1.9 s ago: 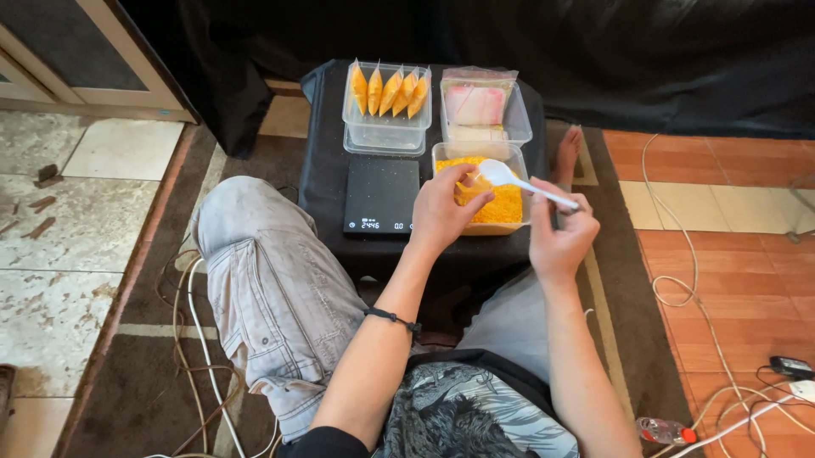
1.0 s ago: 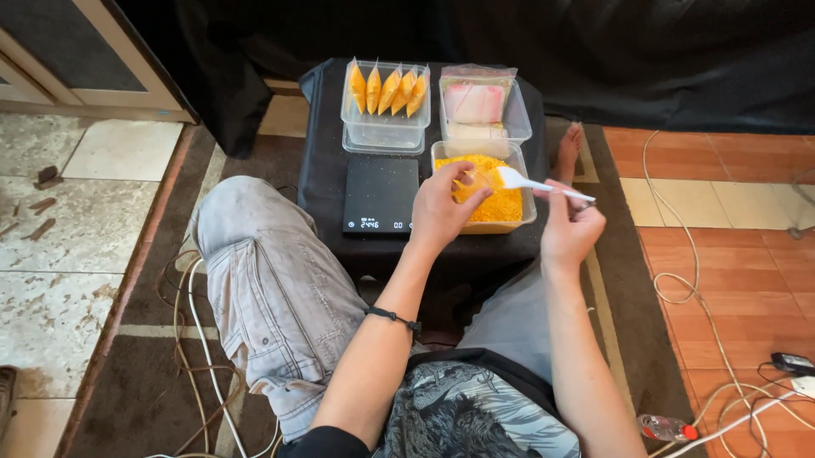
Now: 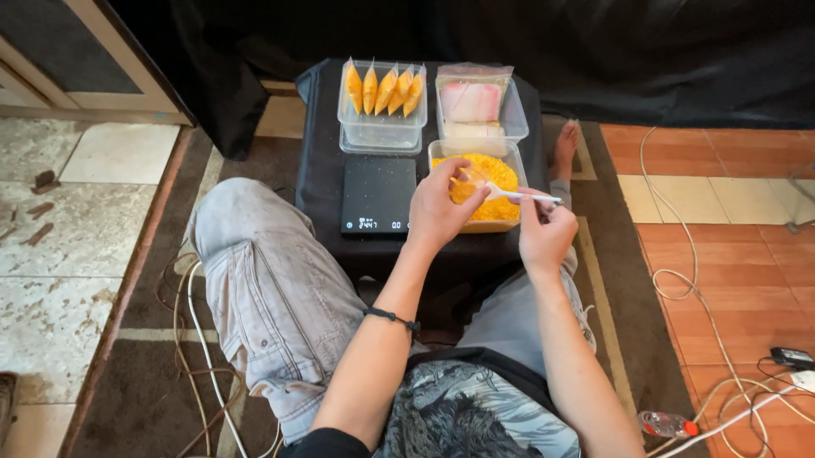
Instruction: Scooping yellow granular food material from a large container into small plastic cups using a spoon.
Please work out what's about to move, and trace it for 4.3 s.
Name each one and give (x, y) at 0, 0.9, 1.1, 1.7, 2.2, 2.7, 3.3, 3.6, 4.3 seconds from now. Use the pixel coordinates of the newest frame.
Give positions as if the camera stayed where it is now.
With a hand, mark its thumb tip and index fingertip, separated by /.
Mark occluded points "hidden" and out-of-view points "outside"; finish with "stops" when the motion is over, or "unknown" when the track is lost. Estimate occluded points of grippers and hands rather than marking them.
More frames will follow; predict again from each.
white plastic spoon: (521, 195) (532, 193) (520, 193) (558, 175) (558, 176) (560, 166) stops
small clear plastic bag: (469, 177) (472, 179) (468, 179) (474, 182) (476, 175) (468, 173) (486, 162) (486, 163) (485, 170)
left hand: (487, 190)/(469, 166) (484, 192)/(471, 166) (482, 193)/(469, 165) (481, 195)/(471, 165) (487, 189)/(473, 158) (483, 183)/(464, 155) (471, 177)/(475, 161) (462, 171)/(468, 178) (491, 185)/(480, 165)
right hand: (522, 200)/(516, 191) (535, 201)/(530, 189) (513, 196)/(509, 189) (563, 185)/(556, 171) (551, 186)/(545, 176) (539, 194)/(578, 165) (502, 147)/(502, 144) (512, 147)/(509, 142) (511, 158)/(511, 152)

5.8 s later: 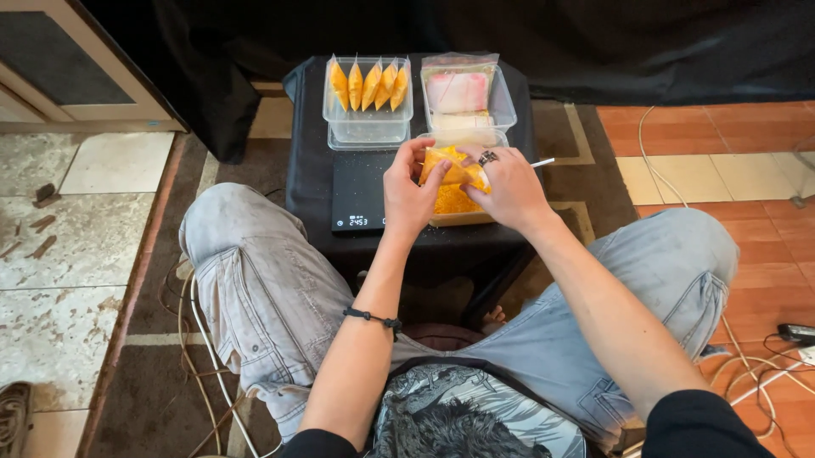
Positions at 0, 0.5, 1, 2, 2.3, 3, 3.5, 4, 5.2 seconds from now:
white plastic spoon: (535, 164) (535, 164) (535, 164) (535, 164) (493, 180) (491, 152) (538, 143) (564, 130) (543, 142)
small clear plastic bag: (444, 167) (447, 166) (450, 167) (446, 167) (442, 163) (460, 164) (450, 161) (465, 170) (463, 173)
left hand: (446, 162)/(433, 142) (447, 162)/(431, 142) (450, 164)/(438, 143) (464, 167)/(451, 154) (446, 161)/(442, 146) (473, 183)/(463, 148) (468, 157)/(448, 146) (488, 174)/(466, 157) (485, 176)/(459, 159)
right hand: (464, 188)/(467, 164) (470, 188)/(466, 165) (472, 185)/(467, 167) (523, 129)/(531, 101) (518, 166)/(520, 152) (522, 137)/(511, 137) (524, 140)/(506, 155) (534, 132)/(511, 133) (533, 135)/(511, 133)

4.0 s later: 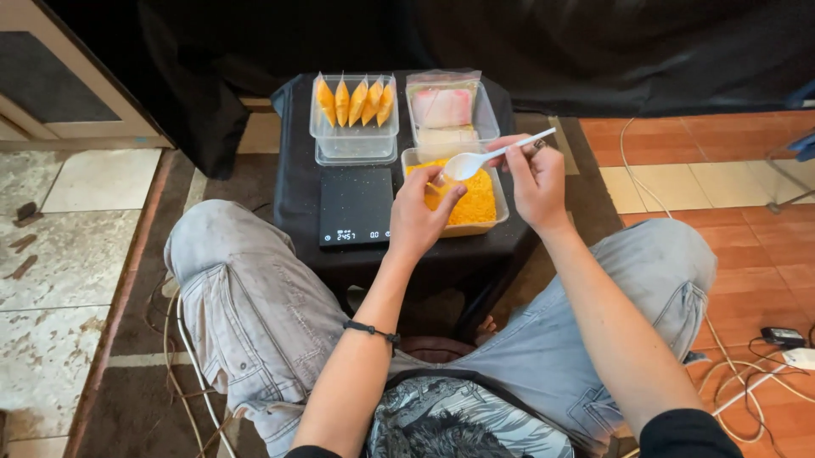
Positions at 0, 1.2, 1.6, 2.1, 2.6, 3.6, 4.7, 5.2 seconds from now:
white plastic spoon: (497, 153) (484, 162) (494, 165) (502, 160) (505, 154) (492, 157) (496, 155) (483, 169)
right hand: (504, 147)/(483, 148) (504, 149)/(483, 148) (509, 154)/(493, 156) (517, 150)/(496, 149) (524, 143)/(500, 143) (505, 145)/(484, 141) (501, 146)/(482, 148) (485, 162)/(472, 175)

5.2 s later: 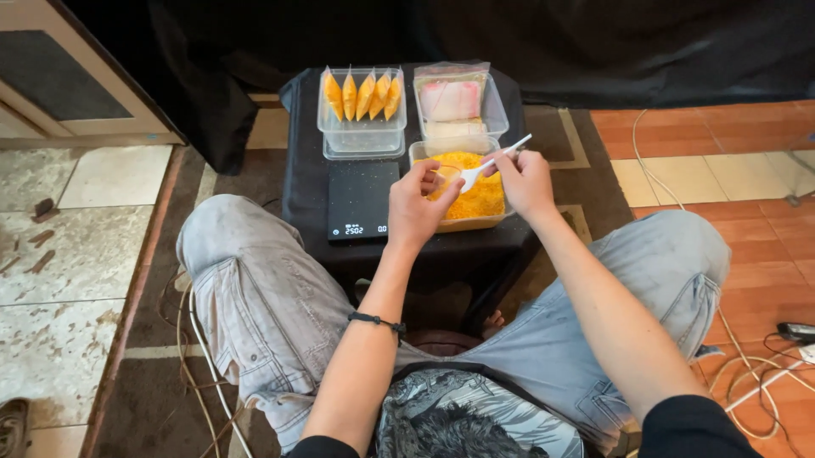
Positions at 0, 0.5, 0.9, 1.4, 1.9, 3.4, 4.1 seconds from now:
white plastic spoon: (492, 162) (526, 141) (501, 156) (498, 156) (516, 144) stops
right hand: (494, 156)/(481, 169) (541, 133)/(521, 140) (497, 159)/(501, 165) (508, 162)/(496, 151) (528, 140)/(507, 139) stops

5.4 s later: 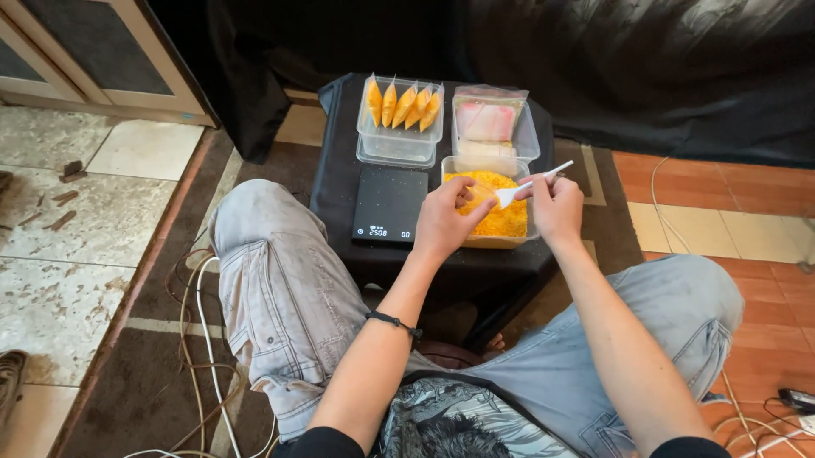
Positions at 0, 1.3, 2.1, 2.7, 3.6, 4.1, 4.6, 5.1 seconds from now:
white plastic spoon: (531, 183) (550, 168) (529, 183) (553, 166) (537, 171) (522, 187) (550, 169) (535, 184)
right hand: (534, 181)/(518, 189) (560, 166)/(537, 163) (536, 180)/(516, 182) (567, 163)/(542, 162) (547, 170)/(525, 166) (529, 181)/(512, 184) (565, 166)/(541, 162) (546, 179)/(526, 179)

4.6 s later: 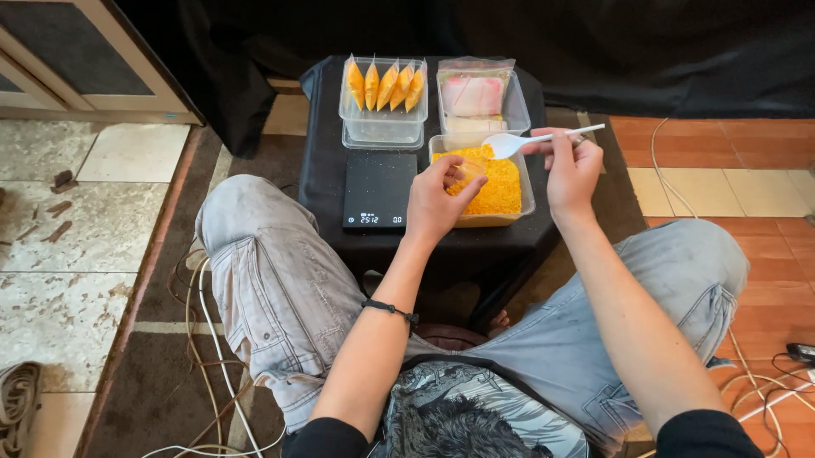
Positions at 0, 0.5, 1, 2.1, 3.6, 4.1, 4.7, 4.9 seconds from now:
white plastic spoon: (539, 139) (525, 156) (542, 144) (532, 149) (542, 141) (531, 145) (520, 158) (538, 147)
right hand: (553, 135)/(529, 133) (536, 150)/(516, 152) (552, 142)/(529, 139) (542, 145)/(519, 146) (551, 139)/(528, 137) (543, 141)/(520, 144) (524, 154)/(506, 161) (545, 145)/(523, 147)

